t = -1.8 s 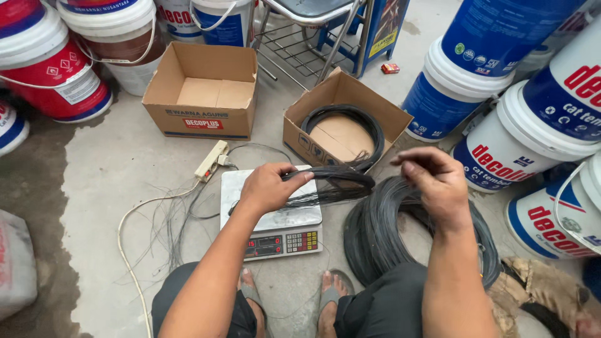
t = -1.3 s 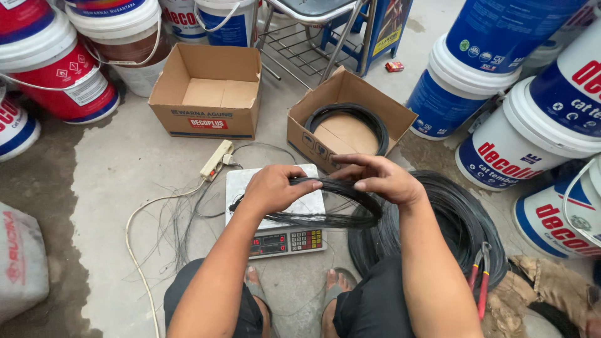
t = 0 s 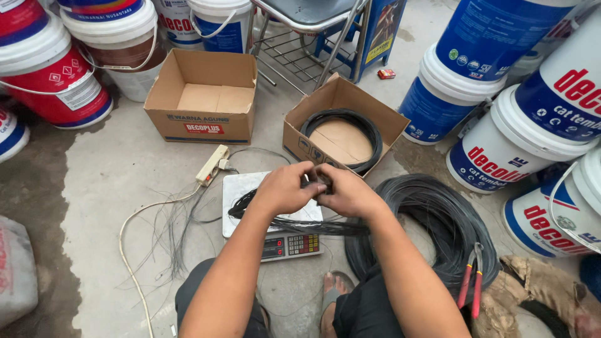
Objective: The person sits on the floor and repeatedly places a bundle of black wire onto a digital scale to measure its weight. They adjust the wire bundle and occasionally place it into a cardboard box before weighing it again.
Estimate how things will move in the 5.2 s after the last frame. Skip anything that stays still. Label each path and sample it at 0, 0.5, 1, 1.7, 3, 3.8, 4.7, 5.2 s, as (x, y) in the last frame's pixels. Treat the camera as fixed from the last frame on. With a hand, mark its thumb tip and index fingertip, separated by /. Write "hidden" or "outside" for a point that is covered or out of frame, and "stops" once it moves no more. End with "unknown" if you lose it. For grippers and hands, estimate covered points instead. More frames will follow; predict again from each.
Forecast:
small coil of black wire: (302, 208) (302, 214) (315, 211) (317, 182) (297, 218) (302, 216) (298, 218) (297, 210)
left hand: (321, 189)/(315, 184) (318, 193)/(308, 199) (322, 191)/(318, 201) (308, 168)/(308, 173) (319, 200)/(326, 197) (312, 197)/(311, 188) (310, 206)/(310, 198) (311, 179)/(309, 176)
right hand: (315, 198)/(312, 176) (322, 175)/(329, 165) (361, 153)/(364, 145) (335, 175)/(337, 170) (357, 162)/(353, 158) (313, 209)/(318, 201) (317, 196)/(316, 180) (327, 176)/(327, 170)

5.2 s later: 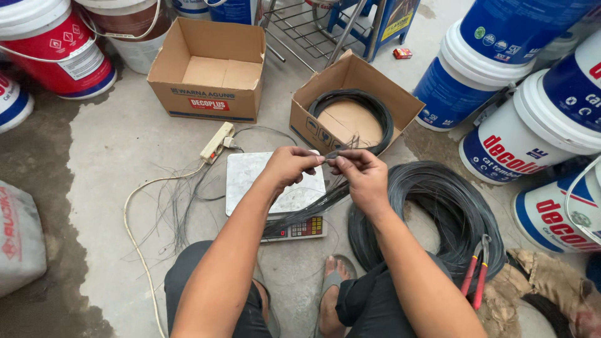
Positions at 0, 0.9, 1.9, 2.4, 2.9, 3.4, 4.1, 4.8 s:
small coil of black wire: (305, 192) (301, 201) (301, 197) (305, 199) (303, 177) (318, 177) (324, 186) (327, 176)
left hand: (321, 160)/(319, 158) (320, 186)/(314, 178) (318, 180)/(322, 176) (315, 176)/(312, 165) (292, 167)/(287, 154) (298, 155)/(292, 139) (329, 179)/(336, 147) (299, 161)/(294, 157)
right hand: (339, 158)/(339, 152) (318, 188)/(318, 178) (320, 193)/(319, 182) (318, 181)/(320, 177) (351, 180)/(357, 147) (363, 153)/(373, 151) (337, 175)/(343, 168) (358, 164)/(365, 159)

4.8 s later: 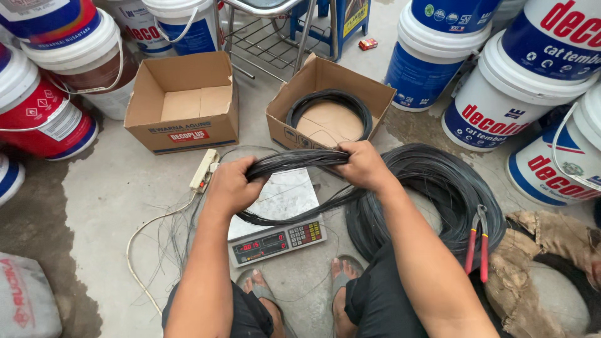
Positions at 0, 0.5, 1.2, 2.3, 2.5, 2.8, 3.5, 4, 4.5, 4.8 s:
small coil of black wire: (299, 185) (293, 198) (296, 197) (303, 203) (304, 209) (300, 201) (295, 213) (307, 206) (299, 213) (295, 207)
left hand: (267, 177)/(262, 173) (286, 186)/(280, 169) (296, 184)/(290, 174) (281, 175)/(283, 181) (292, 174)/(291, 185) (302, 177)/(298, 187) (306, 184)/(304, 201) (313, 199)/(311, 195) (314, 198)/(314, 181) (315, 198)/(304, 166)
right hand: (327, 167)/(332, 160) (313, 172)/(316, 165) (306, 181)/(313, 171) (324, 172)/(332, 167) (327, 173)/(334, 165) (334, 200)/(327, 169) (316, 186)/(323, 187) (327, 162)/(332, 168) (321, 176)/(321, 173) (312, 198)/(304, 165)

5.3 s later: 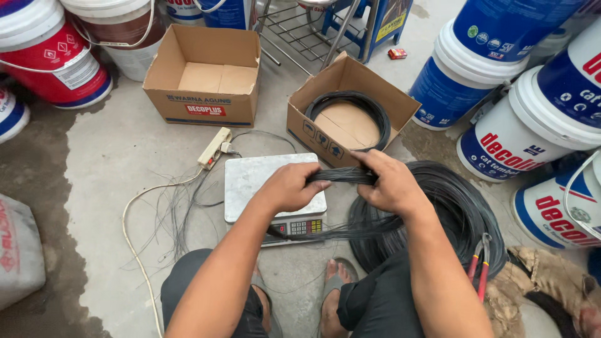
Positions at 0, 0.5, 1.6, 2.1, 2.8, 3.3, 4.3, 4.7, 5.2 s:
small coil of black wire: (329, 204) (322, 211) (325, 192) (309, 206) (306, 202) (325, 202) (313, 203) (318, 191) (304, 211)
left hand: (327, 183)/(322, 182) (343, 216)/(333, 200) (335, 178)/(328, 176) (332, 178)/(328, 185) (325, 184)/(321, 174) (330, 178)/(333, 169) (333, 179)/(324, 173) (326, 173)/(329, 168) (331, 195)/(330, 169)
right hand: (361, 187)/(350, 154) (344, 173)/(340, 145) (313, 201)/(306, 204) (350, 177)/(353, 175) (348, 201)/(344, 189) (344, 186)/(345, 189) (331, 202)/(339, 190) (335, 179)/(340, 182) (327, 175)/(328, 169)

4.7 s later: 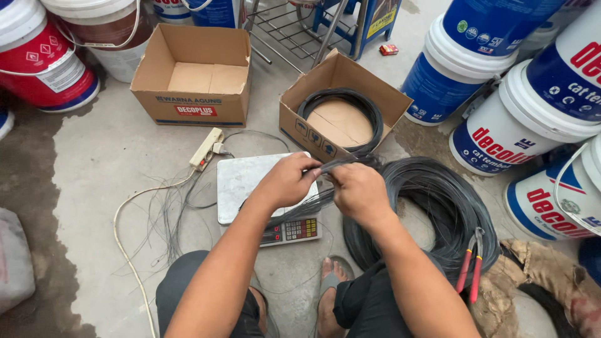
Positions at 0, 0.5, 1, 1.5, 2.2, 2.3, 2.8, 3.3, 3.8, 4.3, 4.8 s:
small coil of black wire: (312, 192) (298, 212) (309, 196) (312, 184) (306, 193) (303, 198) (295, 200) (307, 208) (306, 207) (300, 209) (288, 165)
left hand: (319, 173)/(322, 168) (325, 195)/(322, 169) (322, 179)/(319, 170) (299, 165)/(298, 159) (307, 183)/(303, 144) (306, 185)/(303, 164) (313, 178)/(305, 174) (324, 192)/(319, 180) (318, 202)/(317, 180) (319, 168)/(305, 156) (288, 125)/(288, 137)
right hand: (329, 179)/(333, 182) (321, 175)/(321, 169) (341, 181)/(340, 152) (348, 178)/(386, 134) (330, 172)/(331, 160) (325, 176)/(326, 161) (316, 203)/(316, 140) (315, 194)/(321, 166) (311, 190)/(322, 168) (308, 214)/(330, 168) (289, 199)/(296, 211)

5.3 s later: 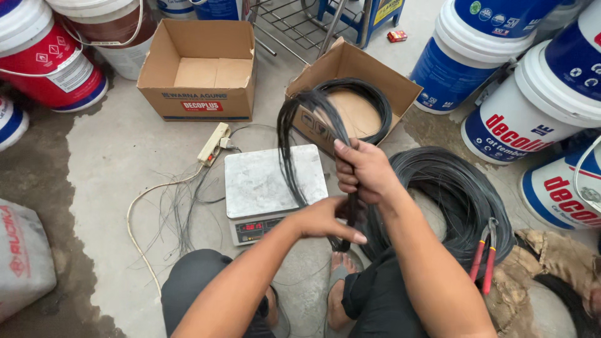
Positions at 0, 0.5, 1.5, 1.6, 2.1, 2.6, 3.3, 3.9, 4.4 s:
small coil of black wire: (321, 169) (318, 161) (290, 176) (288, 176) (293, 179) (285, 190) (306, 190) (306, 190) (315, 187)
left hand: (361, 243)/(366, 213) (359, 195)/(355, 209) (287, 135)/(294, 140) (284, 133)/(289, 135) (302, 139)/(301, 142) (294, 173)/(295, 167) (307, 181)/(294, 175) (312, 182)/(299, 174) (312, 181)/(300, 176)
right hand: (335, 141)/(342, 150) (319, 138)/(323, 140) (333, 159)/(326, 157) (336, 166)/(327, 166) (323, 184)/(314, 162) (324, 180)/(321, 173) (337, 172)/(346, 175) (317, 162)/(324, 163) (314, 155)/(316, 156)

